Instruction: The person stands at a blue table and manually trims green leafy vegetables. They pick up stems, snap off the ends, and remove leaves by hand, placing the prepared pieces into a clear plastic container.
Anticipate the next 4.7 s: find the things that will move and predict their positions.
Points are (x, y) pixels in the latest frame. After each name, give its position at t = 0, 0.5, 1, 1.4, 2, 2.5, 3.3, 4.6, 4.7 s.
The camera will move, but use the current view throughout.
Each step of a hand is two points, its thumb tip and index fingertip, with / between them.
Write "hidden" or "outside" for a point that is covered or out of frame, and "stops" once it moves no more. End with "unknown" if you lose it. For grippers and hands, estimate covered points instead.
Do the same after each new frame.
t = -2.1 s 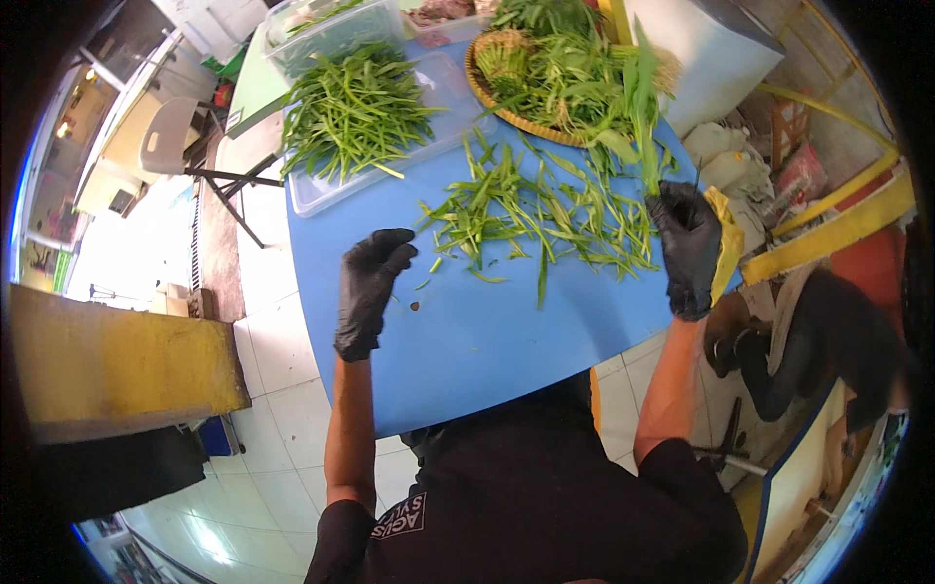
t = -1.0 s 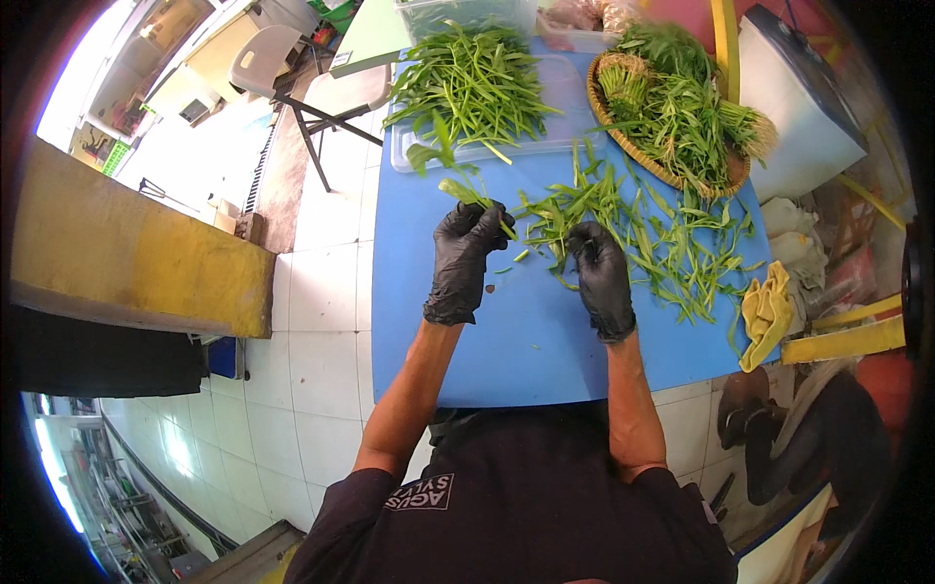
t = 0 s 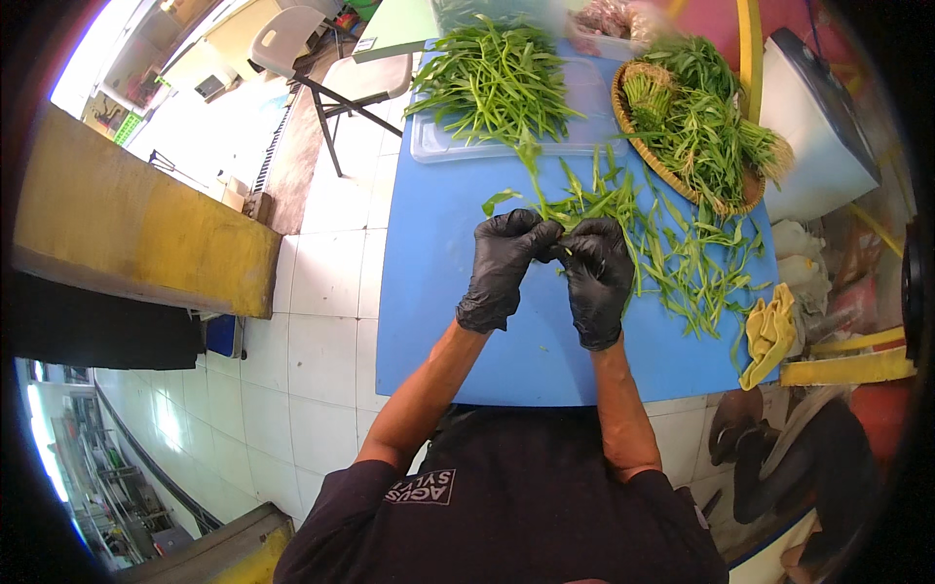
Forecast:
small black-handled knife: (602, 256) (604, 256) hidden hidden hidden (558, 267) (548, 266) (541, 268) (552, 275)
leafy green stem: (538, 197) (549, 218) (502, 197) (512, 193) (483, 167) (498, 169) (499, 192) (514, 200) (515, 200)
left hand: (552, 230)/(554, 232) (547, 244)/(549, 234) (514, 205)/(522, 213) (523, 203)/(527, 210) (513, 193)/(515, 200) (524, 196)/(530, 202) (523, 209)/(530, 220) (511, 211)/(522, 216) (511, 208)/(519, 210)
right hand: (553, 250)/(564, 239) (562, 239)/(567, 219) (552, 249)/(558, 241) (579, 252)/(601, 221) (571, 261)/(578, 239) (563, 268)/(549, 235) (551, 253)/(544, 232) (531, 244)/(530, 223) (528, 245)/(531, 225)

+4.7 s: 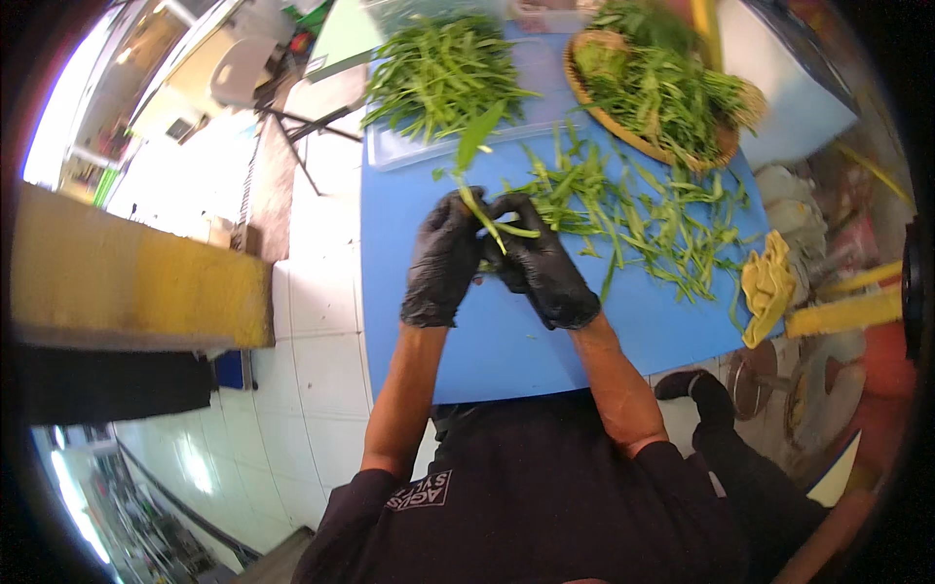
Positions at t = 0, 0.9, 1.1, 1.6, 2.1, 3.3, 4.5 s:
leafy green sprig: hidden hidden hidden (633, 205) (537, 196) hidden hidden
leafy green sprig: hidden hidden hidden hidden hidden (637, 140) (534, 178)
left hand: (467, 203)/(477, 204) (504, 179)/(501, 156) (537, 259)/(537, 233) (540, 247)/(543, 231) (540, 241)/(543, 229) (563, 200)/(564, 192) (542, 221)/(546, 215)
right hand: (488, 238)/(488, 216) (596, 211)/(589, 200) (645, 194)/(655, 182) (624, 228)/(632, 230) (555, 235)/(564, 219) (646, 173)/(637, 152) (573, 202)/(583, 165)

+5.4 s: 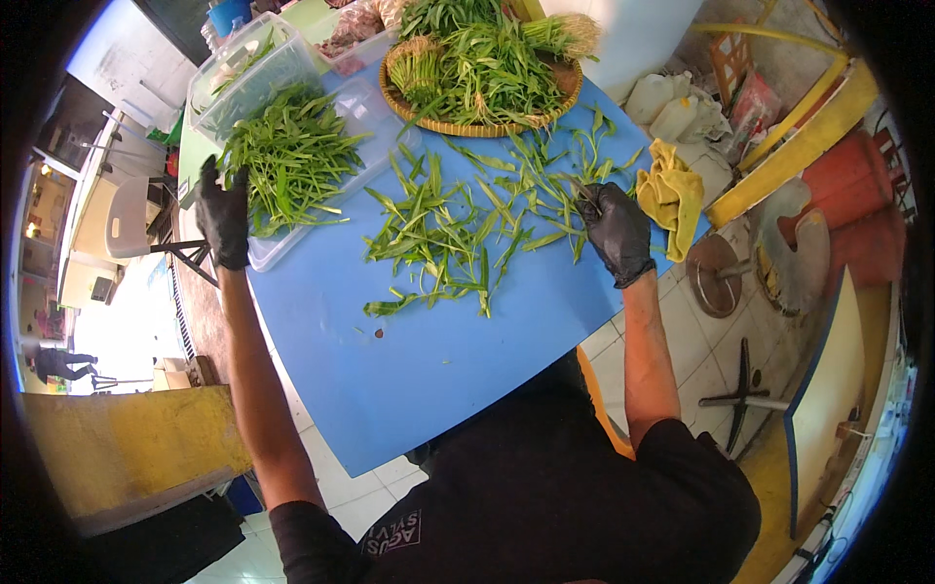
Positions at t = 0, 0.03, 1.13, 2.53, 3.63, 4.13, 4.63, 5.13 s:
small black-handled knife: (596, 207) (594, 210) (448, 238) hidden (418, 266) (450, 263) (408, 250) (426, 227)
thick leafy green stalk: (555, 190) (554, 191) (387, 247) (371, 215) (338, 219) (338, 212) (330, 210) (349, 189)
left hand: (248, 169)/(221, 161) (257, 171)/(229, 161) (364, 239)/(373, 238) (379, 234)/(380, 225) (329, 211)/(338, 207) (324, 200)/(335, 198) (350, 224)/(352, 221) (356, 197)/(353, 183)
right hand: (575, 207)/(580, 194) (581, 208)/(588, 197) (400, 249)/(396, 239) (389, 234)/(392, 222) (380, 272)/(373, 273) (407, 254)/(391, 253) (376, 262)/(383, 196) (402, 237)/(415, 217)

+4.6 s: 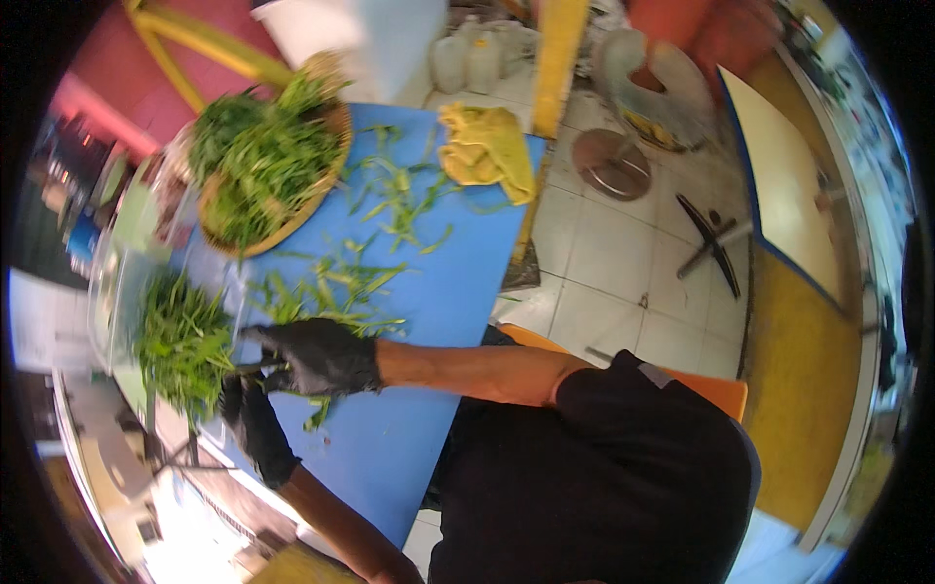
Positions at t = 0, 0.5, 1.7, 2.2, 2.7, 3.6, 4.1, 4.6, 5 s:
small black-handled knife: (289, 366) (292, 339) hidden (357, 336) (440, 187) hidden hidden (246, 316) (251, 298)
thick leafy green stalk: (226, 371) (233, 345) hidden hidden hidden hidden hidden hidden hidden
leafy green stem: hidden hidden (258, 328) (124, 336) hidden hidden hidden hidden hidden
leafy green sprig: hidden hidden hidden hidden (382, 174) (240, 330) hidden hidden hidden
long leafy green stalk: hidden hidden hidden hidden hidden hidden (209, 275) (220, 335) (201, 353)
left hand: (245, 372)/(248, 367) (239, 347)/(234, 336) (276, 347)/(282, 342) (148, 363)/(146, 358) (221, 376)/(203, 366) (264, 341)/(257, 334) (225, 364)/(213, 353) (249, 343)/(234, 339) (223, 360)/(225, 359)
right hand: (273, 392)/(247, 340) (279, 360)/(281, 337) (271, 339)/(263, 329) (343, 346)/(331, 344) (398, 174)/(406, 169) (270, 326)/(260, 304) (228, 311)/(229, 292) (218, 341)/(220, 333) (215, 315)/(207, 308)

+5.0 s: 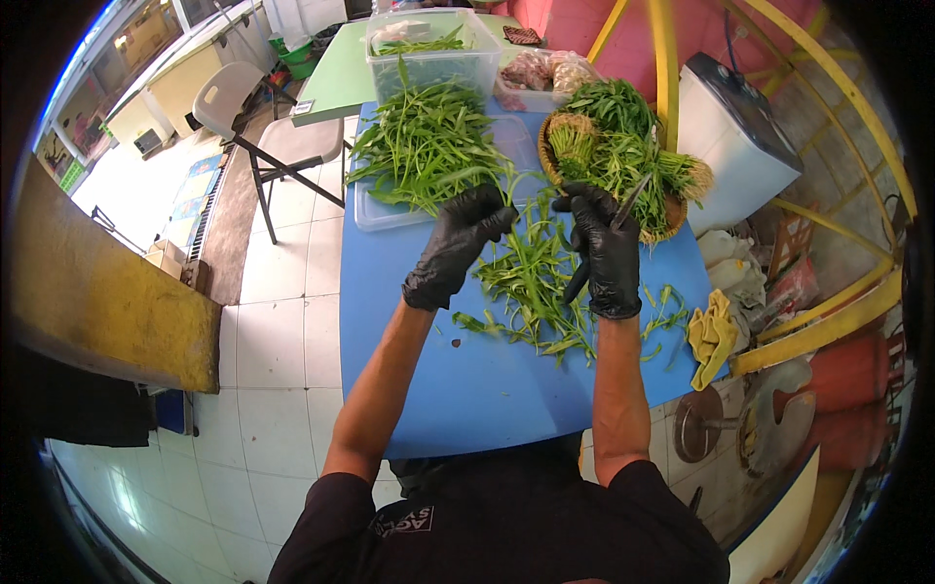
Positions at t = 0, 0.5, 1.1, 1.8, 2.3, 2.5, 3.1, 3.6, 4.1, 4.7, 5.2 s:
small black-handled knife: (606, 238) (580, 239) (548, 241) hidden hidden hidden hidden hidden hidden hidden (539, 296)
long leafy green stalk: (505, 187) (508, 194) (504, 203) (469, 183) (479, 186) (442, 171) (465, 170) (448, 185) (479, 201) (485, 205) (480, 187)
left hand: (517, 217)/(509, 216) (512, 211)/(503, 218) (505, 203)/(503, 214) (471, 186)/(467, 196) (491, 190)/(487, 198) (458, 177)/(456, 186) (492, 195)/(486, 205) (461, 187)/(460, 193) (500, 218)/(497, 212) (535, 241)/(533, 239) (504, 224)/(506, 229)
right hand: (571, 203)/(566, 188) (516, 233)/(535, 199) (509, 210)/(512, 201) (525, 270)/(524, 235) (500, 262)/(503, 225) (518, 294)/(521, 263) (509, 238)/(513, 227) (501, 271)/(497, 261) (532, 261)/(536, 237) (547, 250)/(540, 247) (541, 275)/(528, 243)

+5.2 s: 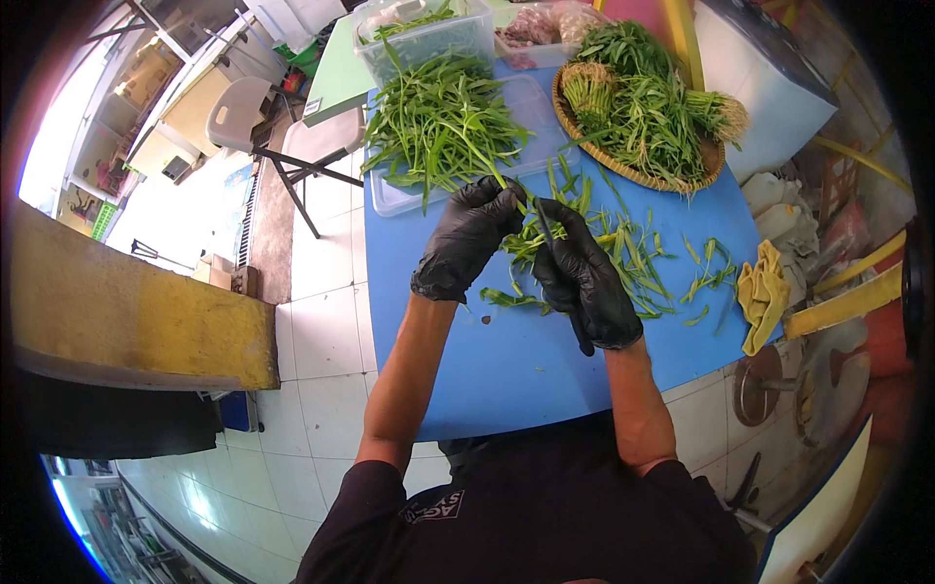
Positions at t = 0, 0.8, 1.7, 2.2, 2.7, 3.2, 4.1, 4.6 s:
small black-handled knife: (558, 266) (557, 263) (549, 253) (545, 252) (545, 250) (539, 250) (582, 254) (602, 256)
long leafy green stalk: (482, 158) (497, 162) (484, 178) (493, 180) (506, 190) (505, 187) hidden hidden
leafy green sprig: hidden hidden hidden hidden hidden hidden (684, 215) (554, 210)
left hand: (514, 192)/(519, 197) (527, 198)/(531, 194) (509, 197)/(512, 191) (512, 197)/(513, 190) (513, 194)/(515, 196) (515, 193)/(521, 193) (484, 184)/(480, 175) (559, 251)/(554, 243)
right hand: (557, 243)/(541, 210) (557, 237)/(544, 215) (542, 240)/(529, 215) (539, 228)/(529, 211) (543, 221)/(530, 207) (533, 207)/(523, 193) (681, 247)/(682, 249) (565, 229)/(563, 227)

